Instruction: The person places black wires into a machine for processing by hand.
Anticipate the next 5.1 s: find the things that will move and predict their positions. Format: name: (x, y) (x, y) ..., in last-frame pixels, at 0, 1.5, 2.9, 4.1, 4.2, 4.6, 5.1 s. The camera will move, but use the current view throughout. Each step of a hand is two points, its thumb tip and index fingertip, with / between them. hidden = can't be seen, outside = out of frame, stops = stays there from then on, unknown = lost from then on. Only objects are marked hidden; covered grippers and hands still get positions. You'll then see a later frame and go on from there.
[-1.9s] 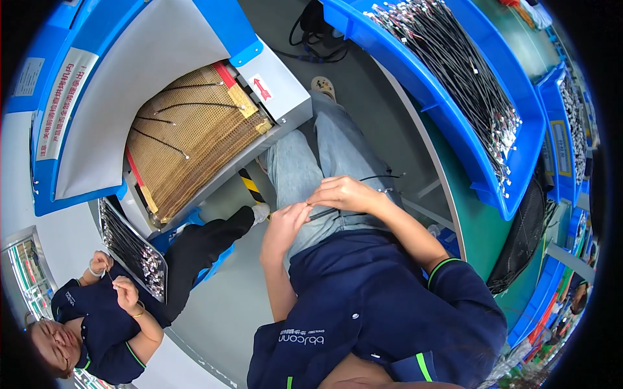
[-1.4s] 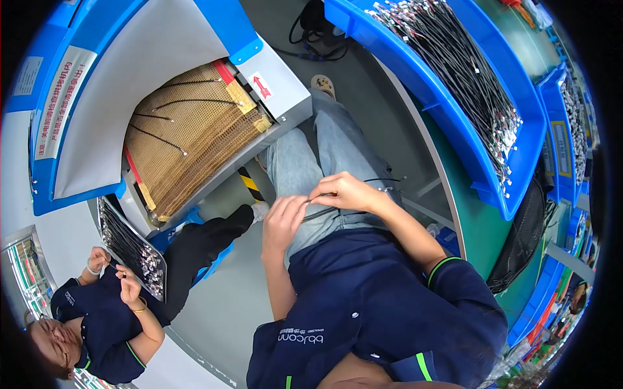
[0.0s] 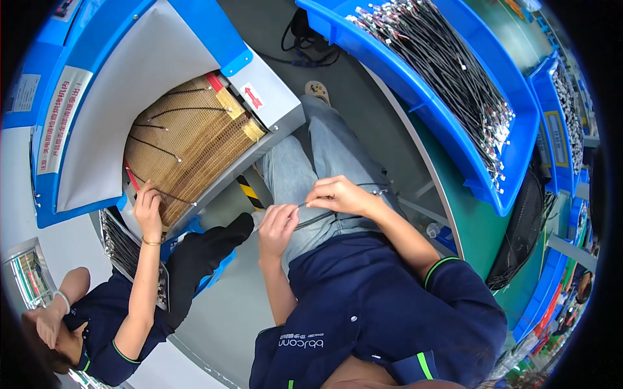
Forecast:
black wire with white connectors: (339, 191) (298, 182) (279, 191) (276, 194) (274, 194) (254, 191) (185, 144)
left hand: (294, 209)/(292, 206) (247, 202)/(250, 196) (232, 212)/(234, 203) (226, 216)/(228, 206) (223, 216)/(225, 207) (208, 211)/(209, 201) (279, 231)/(278, 219)
right hand: (311, 205)/(310, 200) (331, 170)/(330, 164) (329, 186)/(325, 172) (325, 188)/(327, 176) (324, 186)/(326, 170) (275, 193)/(279, 185) (191, 152)/(194, 145)

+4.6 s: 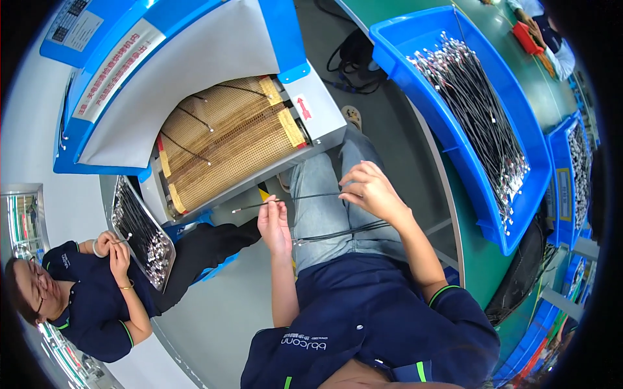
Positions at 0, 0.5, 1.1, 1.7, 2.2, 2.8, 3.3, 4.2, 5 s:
black wire with white connectors: (297, 197) (236, 139) (255, 121) stops
black wire with white connectors: hidden hidden hidden (345, 213) (361, 206) (373, 207) (372, 205) (369, 207) (347, 205)
left hand: (272, 202)/(274, 194) (325, 234)/(325, 224) (325, 229)/(323, 225) (324, 217)/(323, 214) (331, 217)/(330, 213) (343, 217)/(342, 210) (348, 222)/(347, 219) (345, 215)/(347, 211) (344, 202)/(343, 195)
right hand: (343, 198)/(347, 192) (269, 145)/(273, 141) (284, 156)/(287, 149) (371, 206)/(368, 201) (364, 208)/(361, 203) (361, 211)/(358, 207) (360, 214)/(357, 210) (363, 212)/(360, 207) (364, 203)/(366, 197)

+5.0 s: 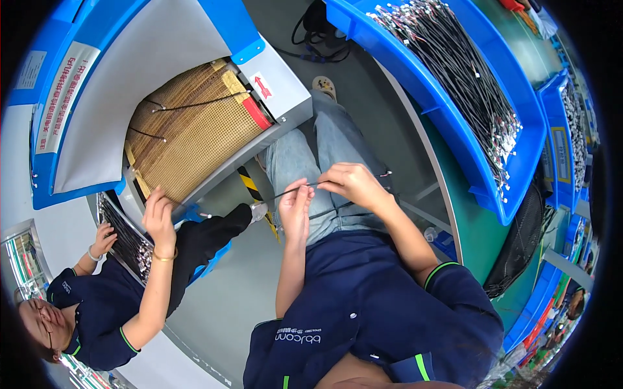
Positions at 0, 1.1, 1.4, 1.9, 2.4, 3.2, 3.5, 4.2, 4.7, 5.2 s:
black wire with white connectors: (319, 183) (301, 185) (299, 185) (257, 183) (170, 136) (201, 110) stops
black wire with white connectors: hidden hidden hidden hidden hidden hidden (325, 205) (359, 176) (362, 168) (364, 173)
left hand: (302, 186)/(301, 177) (265, 198)/(266, 192) (262, 197)/(265, 191) (232, 194)/(233, 186) (277, 218)/(275, 207) (293, 216)/(291, 210) (306, 214)/(302, 210) (314, 195)/(313, 189) (318, 197)/(315, 192) (317, 192)/(315, 186)
right hand: (324, 185)/(326, 178) (351, 177)/(353, 172) (352, 180)/(353, 169) (294, 179)/(297, 172) (198, 131)/(201, 127) (250, 153)/(252, 146) (332, 205)/(332, 199) (336, 187)/(332, 182) (330, 192)/(326, 188) (329, 191)/(328, 186)

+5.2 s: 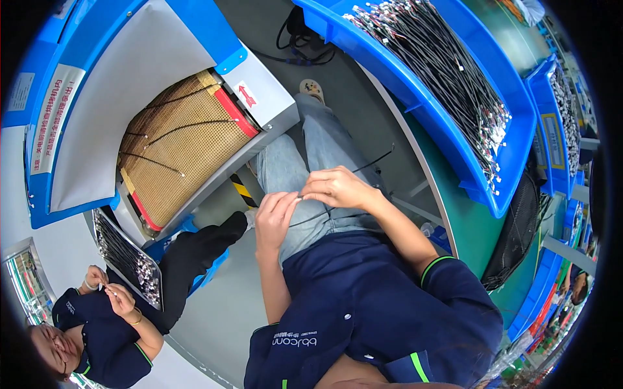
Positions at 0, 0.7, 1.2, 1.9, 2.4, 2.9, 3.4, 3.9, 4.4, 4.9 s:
black wire with white connectors: (343, 177) (337, 181) (316, 178) (276, 184) (264, 189) (265, 197) (250, 198) (169, 224) (95, 172) (106, 153)
black wire with white connectors: (324, 212) (324, 212) (324, 212) (324, 212) (324, 212) (324, 212) (324, 212) (324, 212) (324, 212) (323, 199)
left hand: (297, 199)/(294, 193) (289, 201)/(287, 198) (273, 199)/(266, 190) (244, 197)/(246, 189) (235, 204)/(237, 195) (235, 206)/(237, 198) (230, 206)/(233, 198) (227, 209)/(227, 199) (269, 237)/(268, 227) (268, 230)/(267, 224)
right hand: (308, 197)/(307, 193) (312, 194)/(308, 189) (326, 178)/(321, 170) (320, 175)/(321, 169) (323, 172)/(323, 167) (329, 184)/(330, 180) (327, 184)/(323, 168) (271, 185)/(270, 180) (179, 143)/(180, 140) (189, 138)/(191, 132)

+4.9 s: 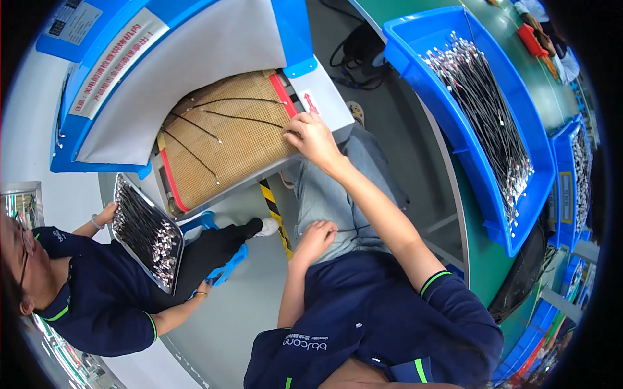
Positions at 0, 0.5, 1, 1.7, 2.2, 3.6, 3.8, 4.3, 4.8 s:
black wire with white connectors: (245, 119) (337, 121) stops
black wire with white connectors: (355, 219) (357, 207) (374, 204) (375, 206) (371, 205) (352, 194) (343, 199) (316, 199) (311, 202)
left hand: (333, 234)/(333, 229) (340, 216)/(336, 210) (364, 216)/(361, 212) (363, 213)/(362, 208) (358, 214)/(359, 209) (332, 203)/(326, 194) (352, 202)/(350, 194) (317, 203)/(319, 198) (314, 206)/(316, 201)
right hand: (290, 134)/(292, 129) (381, 207)/(376, 201) (377, 213)/(376, 208) (373, 213)/(371, 208) (375, 210)/(373, 206) (385, 196)/(384, 189) (373, 202)/(373, 196) (389, 193)/(389, 189) (389, 193)/(392, 189)

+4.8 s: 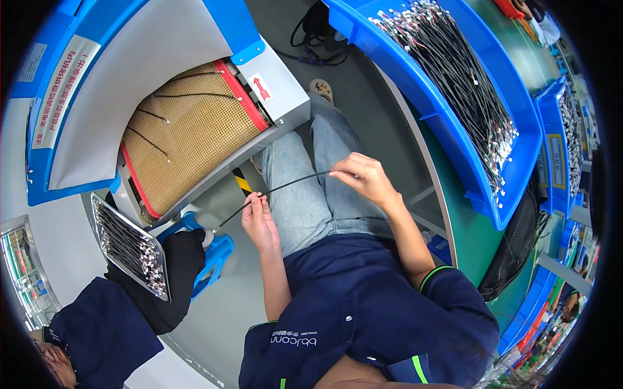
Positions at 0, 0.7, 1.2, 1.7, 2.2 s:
black wire with white connectors: (278, 188) (278, 192) (273, 191) (219, 192) (132, 138)
left hand: (253, 198)/(255, 192) (252, 202)/(255, 196) (247, 202)/(249, 194) (209, 201)/(209, 190) (263, 211)/(266, 202)
right hand: (333, 174)/(336, 170) (337, 181)/(340, 174) (336, 183)/(337, 171) (273, 185)/(278, 177) (177, 132)/(181, 127)

